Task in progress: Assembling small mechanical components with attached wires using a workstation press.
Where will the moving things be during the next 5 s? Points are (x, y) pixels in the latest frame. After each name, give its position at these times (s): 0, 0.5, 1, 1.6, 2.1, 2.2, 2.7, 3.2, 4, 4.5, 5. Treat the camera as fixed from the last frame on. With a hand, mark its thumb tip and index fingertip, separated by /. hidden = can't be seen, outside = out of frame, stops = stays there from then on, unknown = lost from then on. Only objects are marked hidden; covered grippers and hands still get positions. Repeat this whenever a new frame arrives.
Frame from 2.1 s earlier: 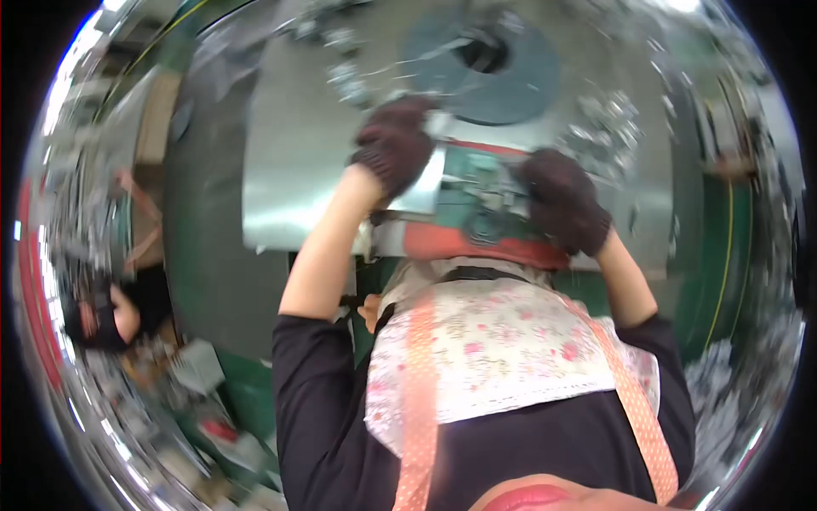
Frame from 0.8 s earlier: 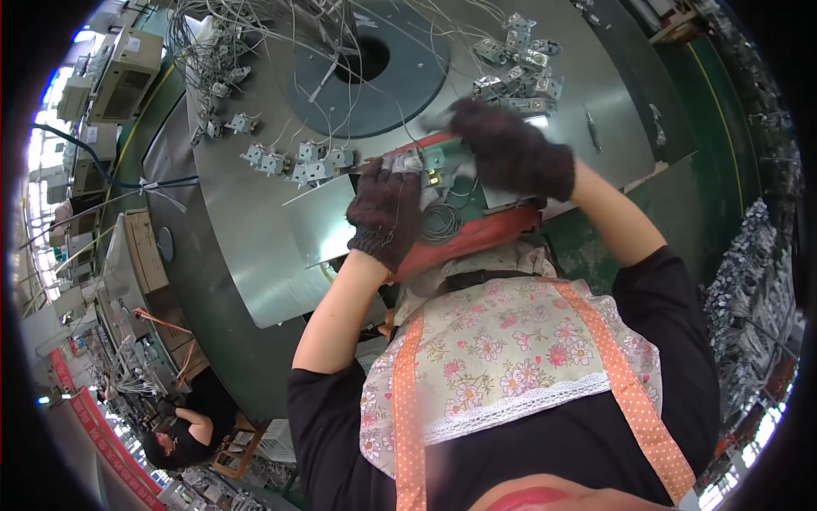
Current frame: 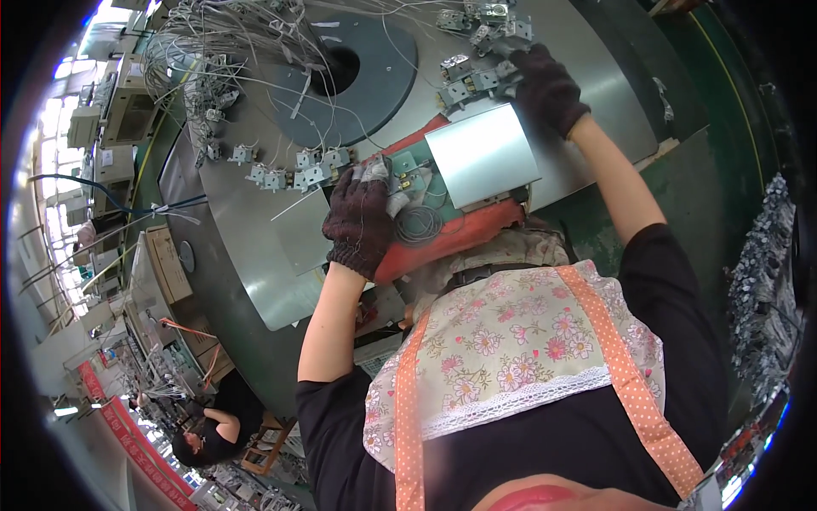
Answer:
metal thermostat with thin wire: (387, 180) (389, 182) (391, 182) (386, 184) (383, 184) (400, 176) (420, 169) (359, 130) (298, 165) stops
metal thermostat with thin wire: (514, 70) (546, 62) (603, 100) (437, 156) (458, 151) (507, 124) (576, 93) (416, 199) (382, 180) (403, 180) (403, 188)
left hand: (401, 198)/(383, 162) (398, 198)/(382, 160) (395, 196)/(381, 159) (398, 196)/(377, 166) (409, 197)/(386, 172) (419, 186)/(392, 173) (412, 171)/(410, 158) (389, 136)/(383, 117) (375, 187)/(369, 174) (406, 192)/(385, 163) (409, 199)/(385, 167)
right hand: (516, 79)/(509, 46) (541, 57)/(532, 38) (581, 132)/(560, 93) (455, 112)/(397, 125) (480, 174)/(435, 129) (527, 151)/(494, 127) (592, 110)/(577, 100) (437, 220)/(410, 168) (407, 199)/(379, 162) (468, 109)/(457, 87) (536, 80)/(513, 55)

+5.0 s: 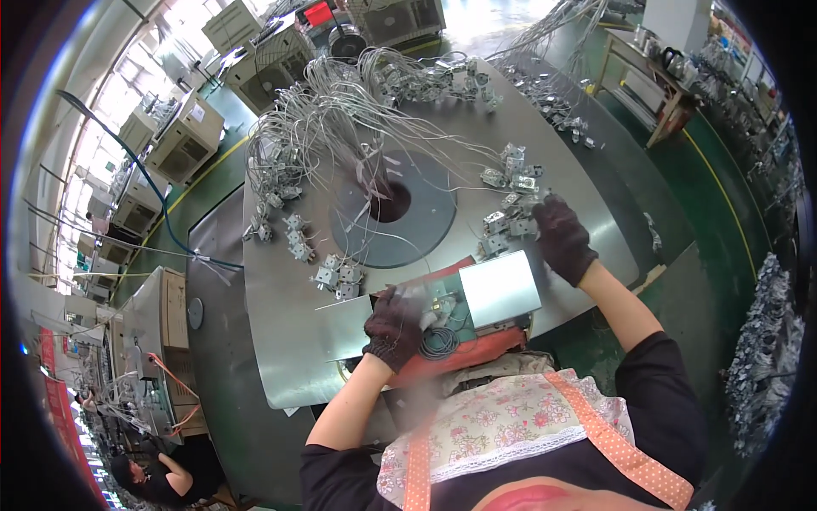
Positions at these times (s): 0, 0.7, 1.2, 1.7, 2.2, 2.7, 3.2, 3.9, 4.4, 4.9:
metal thermostat with thin wire: (428, 308) (426, 301) (423, 302) (422, 304) (435, 293) (441, 284) (413, 274) (347, 260) stops
metal thermostat with thin wire: (536, 217) (572, 287) (483, 282) (497, 277) (583, 234) (528, 265) (476, 274) (419, 294) stops
left hand: (431, 318)/(417, 288) (431, 311)/(417, 281) (429, 315)/(414, 286) (428, 315)/(418, 285) (432, 297)/(426, 286) (437, 290)/(430, 279) (429, 286)/(421, 264) (369, 265)/(361, 254) (433, 312)/(430, 287) (428, 307)/(416, 277)
right hand: (543, 229)/(529, 208) (601, 283)/(552, 268) (504, 255)/(463, 254) (523, 285)/(481, 252) (577, 242)/(552, 229) (545, 274)/(501, 257) (473, 299)/(462, 269) (436, 301)/(426, 288) (433, 308)/(411, 271) (518, 220)/(513, 199)

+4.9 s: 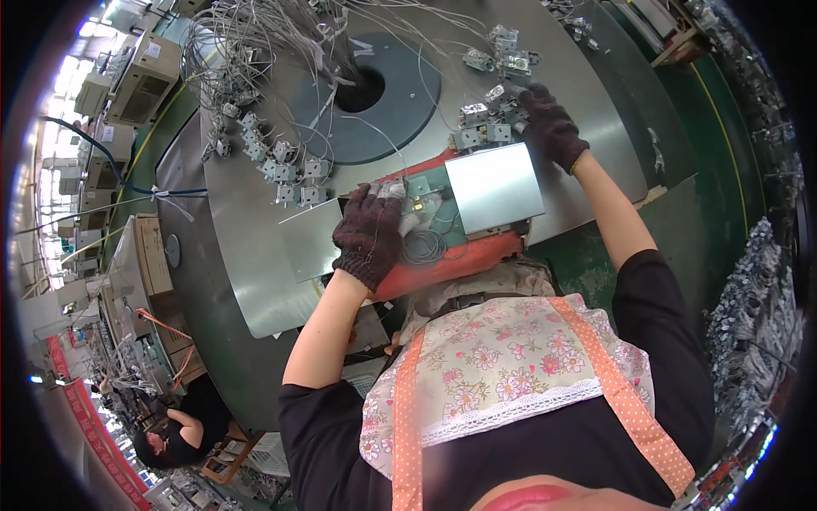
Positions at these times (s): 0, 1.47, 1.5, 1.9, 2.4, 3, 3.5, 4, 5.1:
metal thermostat with thin wire: (410, 203) (397, 205) (404, 202) (407, 199) (401, 202) (416, 201) (303, 162) (316, 165) (316, 165)
metal thermostat with thin wire: (517, 102) (670, 153) (692, 165) (462, 164) (461, 189) (507, 186) (400, 203) (395, 201) (407, 205)
left hand: (414, 218)/(397, 183) (406, 215)/(393, 186) (409, 213)/(396, 183) (411, 212)/(398, 181) (403, 217)/(397, 194) (425, 216)/(413, 186) (336, 178)/(331, 167) (395, 207)/(385, 183) (411, 219)/(399, 184)
right hand: (522, 116)/(516, 92) (661, 161)/(599, 99) (671, 164)/(605, 102) (470, 132)/(436, 136) (489, 211)/(434, 149) (562, 175)/(475, 167) (428, 212)/(409, 198) (421, 223)/(397, 182) (529, 92)/(538, 70)

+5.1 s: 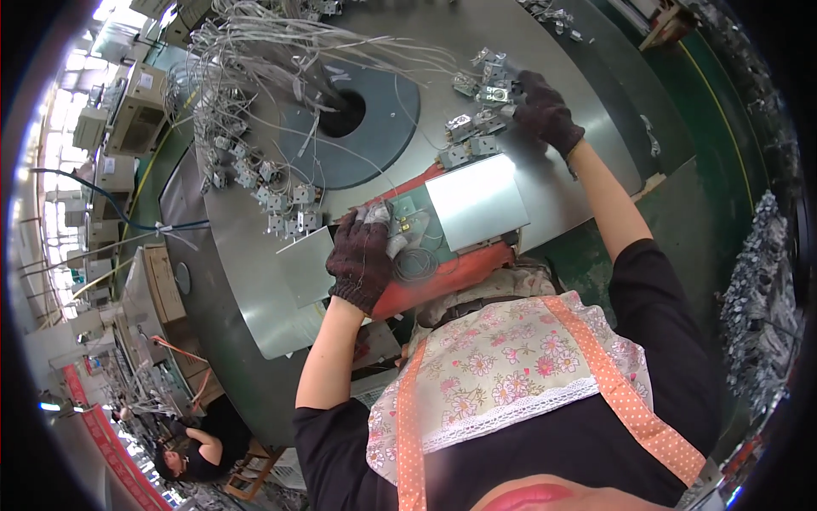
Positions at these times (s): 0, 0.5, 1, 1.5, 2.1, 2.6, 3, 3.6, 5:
metal thermostat with thin wire: (394, 227) (388, 226) (391, 228) (391, 229) (395, 226) (399, 225) (398, 226) (293, 203) (295, 197)
metal thermostat with thin wire: (489, 61) (479, 61) (556, 4) (533, 198) (433, 207) (446, 197) (481, 195) (385, 229) (397, 225)
left hand: (399, 241)/(384, 208) (396, 241)/(381, 210) (399, 243)/(382, 210) (400, 240)/(380, 209) (408, 238)/(385, 207) (408, 236)/(389, 207) (412, 236)/(394, 206) (327, 207)/(318, 197) (403, 238)/(383, 206)
right hand: (506, 98)/(512, 74) (484, 67)/(476, 48) (552, 2)/outside (565, 167)/(504, 148) (451, 211)/(410, 170) (454, 216)/(430, 160) (501, 220)/(477, 167) (418, 236)/(396, 219) (521, 99)/(510, 63)

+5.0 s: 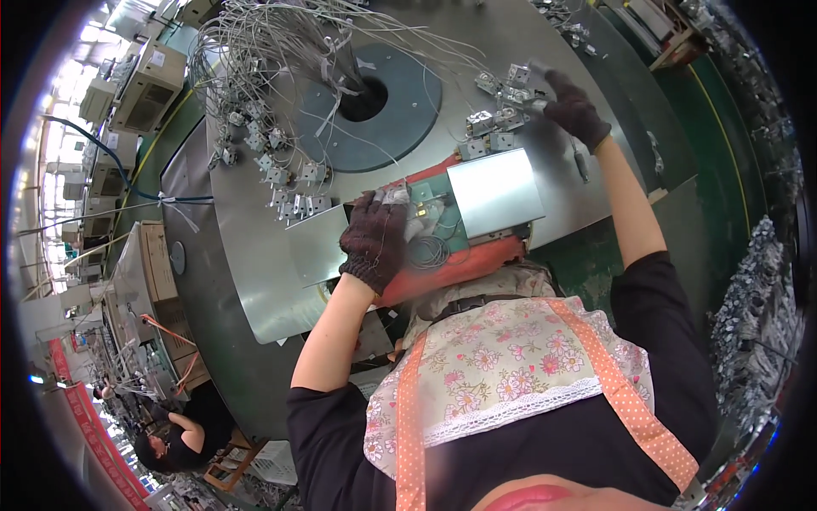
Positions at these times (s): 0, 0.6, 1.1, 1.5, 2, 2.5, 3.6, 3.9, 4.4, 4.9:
metal thermostat with thin wire: (412, 211) (408, 214) (406, 213) (408, 217) (410, 216) (404, 217) (371, 178) (359, 185) (340, 196) (340, 196)
metal thermostat with thin wire: hidden hidden hidden (447, 133) (502, 138) (594, 156) (585, 222) (441, 167) (440, 174) (456, 166)
left hand: (417, 225)/(400, 191) (405, 230)/(392, 194) (403, 234)/(392, 199) (410, 244)/(393, 210) (411, 242)/(396, 208) (404, 230)/(392, 195) (388, 175)/(374, 165) (328, 188)/(321, 180) (313, 193)/(304, 181) (320, 188)/(315, 176)
right hand: (542, 100)/(534, 65) (530, 86)/(517, 69) (454, 87)/(445, 89) (432, 141)/(445, 147) (478, 5)/(479, 4) (612, 173)/(537, 110) (562, 307)/(525, 109) (430, 199)/(421, 125) (436, 210)/(424, 123) (453, 190)/(441, 124)

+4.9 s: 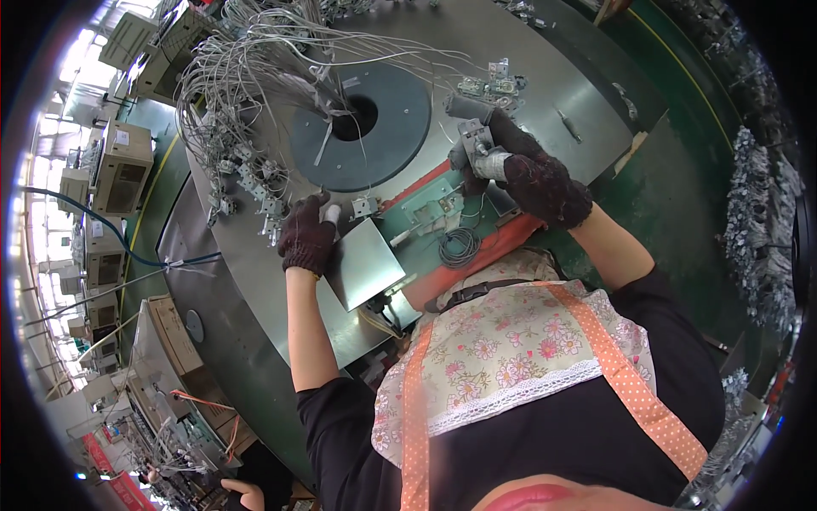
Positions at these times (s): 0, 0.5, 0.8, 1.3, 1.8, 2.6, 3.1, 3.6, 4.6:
metal thermostat with thin wire: (479, 144) (525, 138) (431, 209) (427, 212) (429, 209) (432, 212) (429, 216) (427, 217) (430, 208)
metal thermostat with thin wire: hidden hidden hidden hidden hidden (465, 38) (491, 51) (541, 37) (619, 135)
left hand: (335, 209)/(325, 200) (388, 187)/(377, 189) (363, 199)/(352, 205) (361, 202)/(346, 192) (439, 225)/(437, 199) (438, 224)/(416, 196) (432, 227)/(413, 197) (431, 231)/(412, 202) (439, 218)/(417, 190)
right hand: (485, 164)/(452, 112) (519, 155)/(497, 123) (459, 209)/(436, 198) (450, 213)/(435, 201) (446, 226)/(417, 200) (504, 106)/(501, 78) (508, 71)/(490, 46) (556, 46)/(537, 36) (627, 127)/(592, 120)

